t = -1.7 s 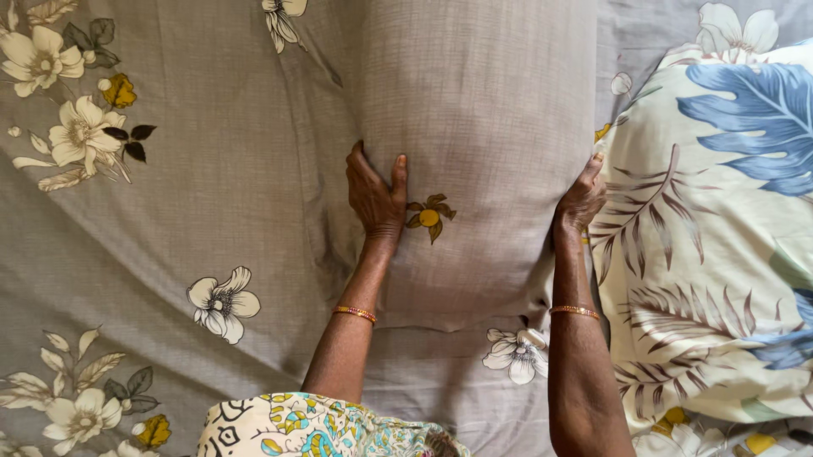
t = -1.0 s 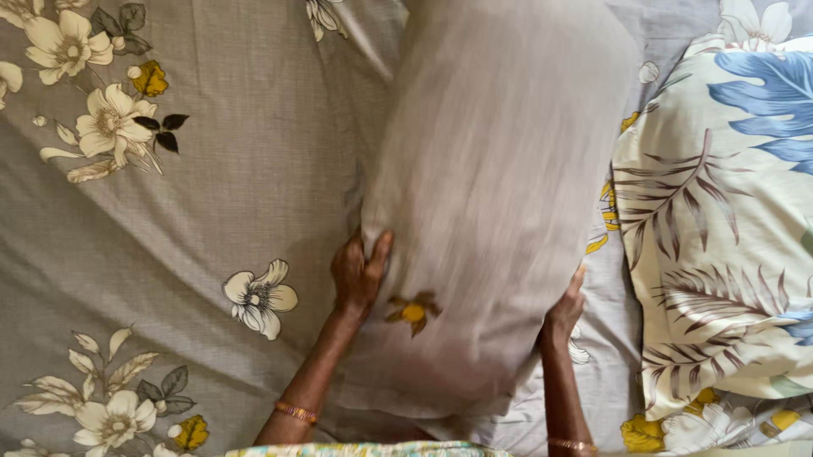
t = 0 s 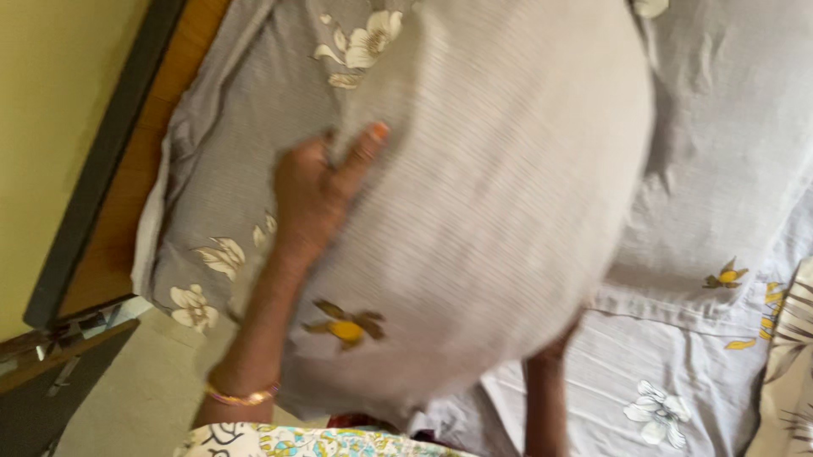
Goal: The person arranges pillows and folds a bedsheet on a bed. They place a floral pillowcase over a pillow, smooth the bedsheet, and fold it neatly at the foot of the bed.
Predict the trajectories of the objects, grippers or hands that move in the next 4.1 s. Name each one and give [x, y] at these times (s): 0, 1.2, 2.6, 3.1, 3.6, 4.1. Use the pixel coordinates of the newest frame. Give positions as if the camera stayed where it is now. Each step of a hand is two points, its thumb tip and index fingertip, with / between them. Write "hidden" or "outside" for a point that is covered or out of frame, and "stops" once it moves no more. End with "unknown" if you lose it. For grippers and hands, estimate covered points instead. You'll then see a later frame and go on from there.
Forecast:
grey pillow with yellow flower: [464, 203] [258, 173] [270, 161] [265, 155] [274, 141] [293, 128]
grey pillow with yellow flower: [718, 152] [718, 152] [718, 152] [718, 152] [718, 152] [805, 154]
left hand: [377, 141]/[350, 185] [111, 223]/[98, 233] [334, 269]/[294, 210] [340, 305]/[316, 251] [304, 220]/[260, 133] [299, 216]/[254, 131]
right hand: [589, 304]/[565, 268] [329, 268]/[353, 262] [480, 275]/[513, 241] [490, 290]/[521, 250] [476, 292]/[522, 270] [521, 266]/[559, 276]

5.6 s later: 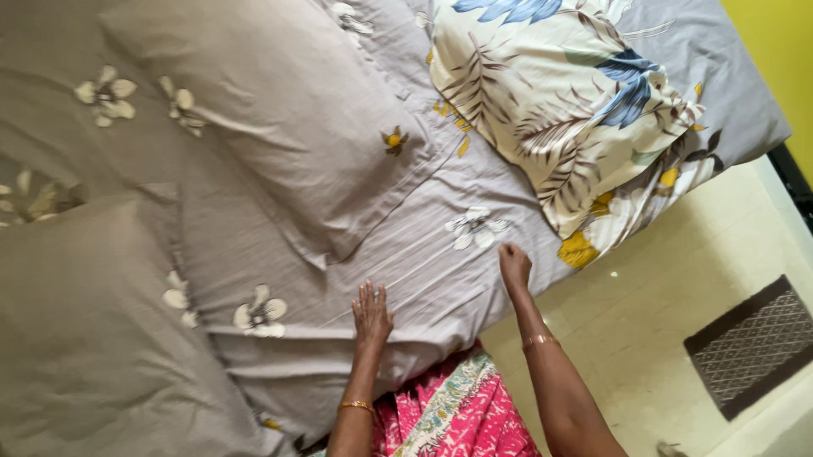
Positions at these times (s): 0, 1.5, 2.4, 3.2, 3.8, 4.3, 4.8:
cream pillow with blue leaf print: [553, 102] [430, 222] [421, 207] [248, 332] [264, 325] [275, 323] [290, 311]
left hand: [394, 314]/[380, 284] [377, 252]/[360, 259] [385, 236]/[368, 259] [197, 435]/[138, 445] [178, 443]/[114, 417] [181, 437]/[114, 413] [86, 408]/[52, 393]
right hand: [499, 240]/[501, 242] [417, 331]/[407, 345] [487, 214]/[468, 226] [223, 366]/[256, 328] [183, 411]/[195, 362] [196, 399]/[202, 351] [208, 388]/[210, 345]

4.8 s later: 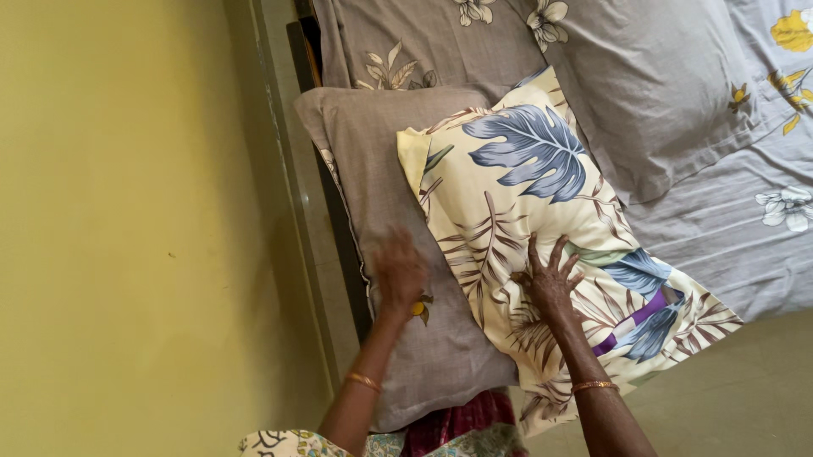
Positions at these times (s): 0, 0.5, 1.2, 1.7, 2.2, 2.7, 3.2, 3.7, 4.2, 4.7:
grey pillow with yellow flower: [400, 254] [391, 256] [396, 225] stops
cream pillow with blue leaf print: [559, 241] [551, 259] stops
left hand: [424, 256]/[403, 233] [362, 237]/[325, 232] [370, 211]/[367, 188] [364, 155]/[356, 127] [364, 154]/[355, 127] [362, 154]/[354, 124] [358, 135]/[360, 110] [354, 129]/[350, 108] [370, 62]/[376, 54] outside
right hand: [511, 278]/[532, 237] [496, 283]/[504, 247] [410, 258]/[419, 237] [410, 260]/[417, 238] [409, 260]/[416, 238] [408, 258]/[418, 237] [403, 249]/[418, 228] [392, 104]/[402, 94] [391, 110]/[402, 99] [394, 109]/[400, 101]

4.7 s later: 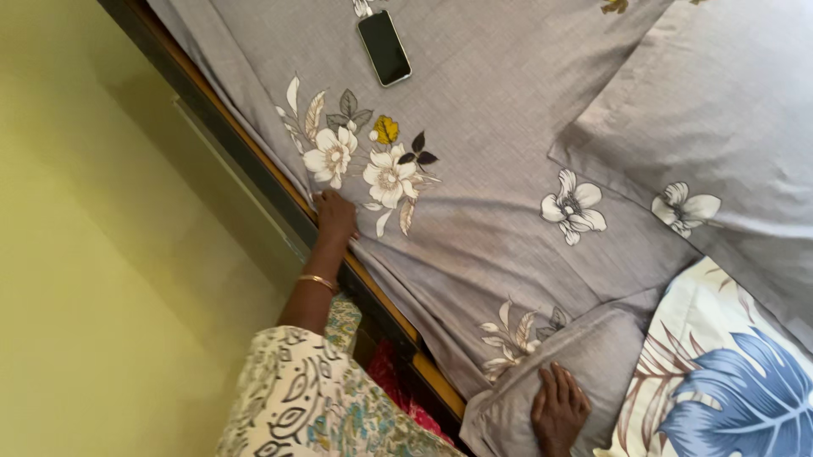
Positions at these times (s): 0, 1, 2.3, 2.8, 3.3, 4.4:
grey pillow with yellow flower: [718, 133] [718, 133] [718, 133] [718, 133] [718, 133] [733, 195]
black smartphone: [384, 48] [384, 48] [384, 48] [413, 7] outside hidden
left hand: [353, 236]/[340, 213] [308, 119]/[293, 93] [269, 37]/[240, 3] [334, 34]/[305, 8] [333, 38]/[304, 10] [631, 117]/[611, 122]
right hand: [545, 386]/[544, 369] [337, 193]/[346, 169] [327, 114]/[334, 91] [399, 29]/outside outside [772, 244]/[727, 248]

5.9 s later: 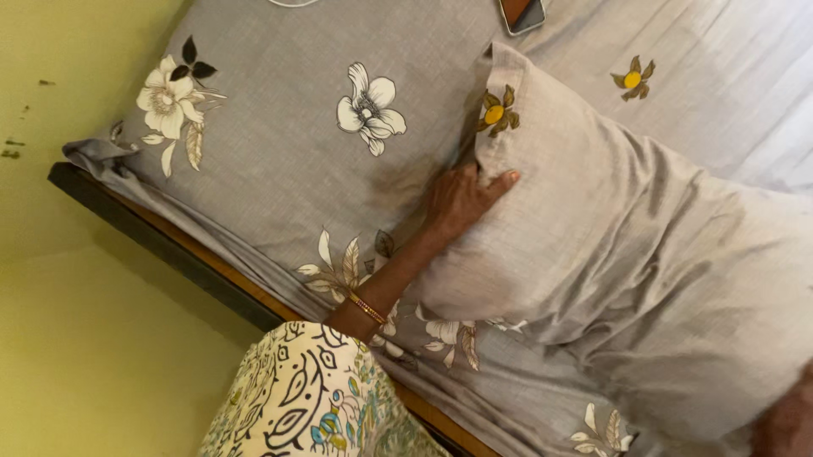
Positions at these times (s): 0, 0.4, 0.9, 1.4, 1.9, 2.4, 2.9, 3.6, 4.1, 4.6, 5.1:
grey pillow with yellow flower: [629, 254] [590, 247] [481, 260] [401, 267] [386, 254] [386, 254] [386, 254] [386, 254] [387, 249] [387, 252] [392, 272]
black smartphone: [521, 13] [521, 13] [521, 13] [521, 13] outside [515, 6] [372, 50] [367, 66] stops
left hand: [479, 184]/[458, 179] [475, 187]/[456, 175] [371, 184]/[353, 159] [327, 172]/[292, 137] [399, 172]/[375, 146] [404, 172]/[380, 149] [398, 178]/[378, 146] [430, 225]/[407, 193] [506, 356]/[494, 322] [495, 430]/[488, 425] [503, 417]/[507, 405]
right hand: [749, 346]/[741, 342] [736, 349]/[723, 341] [664, 377]/[657, 366] [588, 356]/[609, 355] [500, 38]/outside [499, 23]/[543, 4] [352, 52]/[404, 60] [615, 332]/[614, 334] [522, 403]/[509, 401] [568, 303]/[563, 313] [647, 315]/[645, 326]

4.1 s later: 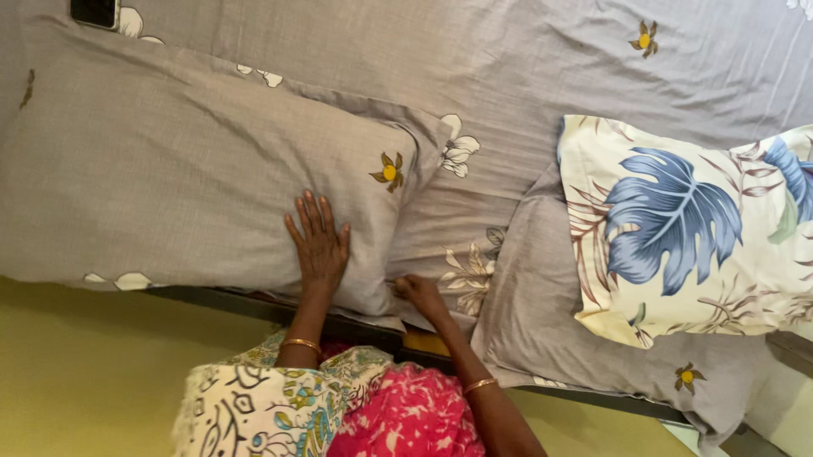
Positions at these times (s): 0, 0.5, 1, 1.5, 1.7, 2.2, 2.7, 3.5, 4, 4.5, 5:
grey pillow with yellow flower: [210, 171] [214, 175] [217, 188] [223, 184] [232, 186] [232, 186] [216, 184] [193, 173] [206, 169] [177, 157] [26, 133]
left hand: [349, 226]/[322, 198] [390, 303]/[383, 301] [399, 292]/[399, 281] [426, 315]/[430, 299] [439, 299]/[444, 287] [338, 240]/[314, 224] [54, 148]/[33, 169] [68, 120]/[46, 139] [90, 116]/[54, 135] [46, 116]/[35, 120] outside
right hand: [404, 271]/[400, 278] [420, 173]/[421, 184] [470, 151]/[473, 162] [489, 191]/[490, 189] [578, 253]/[584, 241] [483, 256]/[486, 242] [397, 216]/[409, 235] [386, 215]/[391, 221] [395, 212]/[402, 217] [389, 223]/[392, 227] [301, 208]/[306, 213]

